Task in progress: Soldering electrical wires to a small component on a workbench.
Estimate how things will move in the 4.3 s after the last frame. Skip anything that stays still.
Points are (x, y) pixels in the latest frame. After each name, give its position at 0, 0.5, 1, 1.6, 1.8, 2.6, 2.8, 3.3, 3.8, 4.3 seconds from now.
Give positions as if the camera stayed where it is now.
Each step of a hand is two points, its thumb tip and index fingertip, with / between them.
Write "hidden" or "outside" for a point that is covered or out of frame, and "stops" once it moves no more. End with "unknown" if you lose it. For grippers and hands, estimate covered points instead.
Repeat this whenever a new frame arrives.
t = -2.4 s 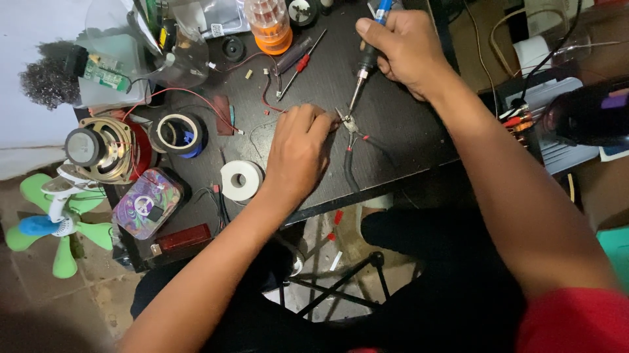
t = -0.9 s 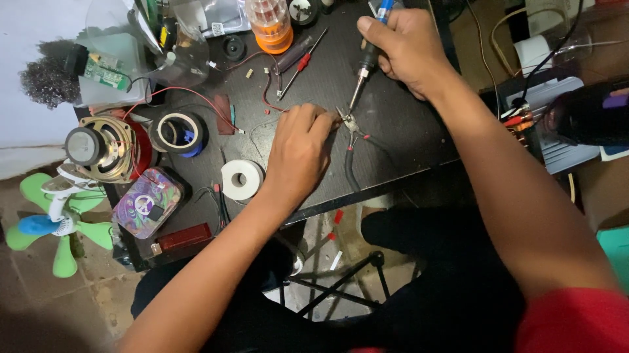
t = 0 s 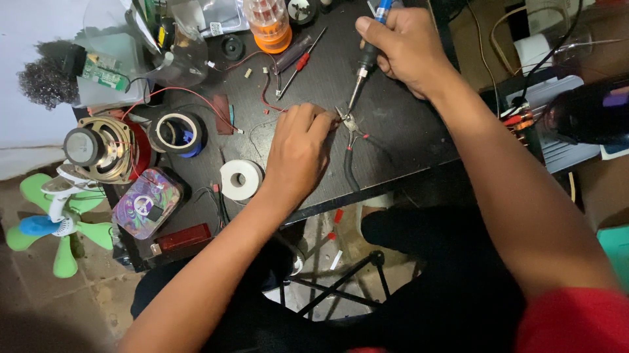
blue-handled soldering iron: (371, 49) (372, 49) (378, 44) (385, 39) (387, 35) (388, 34) (389, 34) (390, 32) (419, 19) outside
left hand: (325, 125)/(331, 121) (320, 127)/(331, 120) (327, 124)/(333, 121) (320, 130)/(333, 120) (333, 123)/(334, 121) (333, 122)/(334, 122) (333, 123)/(334, 124) (327, 121)/(332, 118) (279, 137)/(292, 116) (330, 191)/(337, 188)
right hand: (361, 22)/(367, 46) (362, 21)/(368, 46) (369, 12)/(374, 40) (378, 7)/(379, 34) (379, 5)/(380, 33) (378, 6)/(380, 32) (379, 6)/(380, 32) (383, 3)/(382, 32) outside/(410, 19) outside

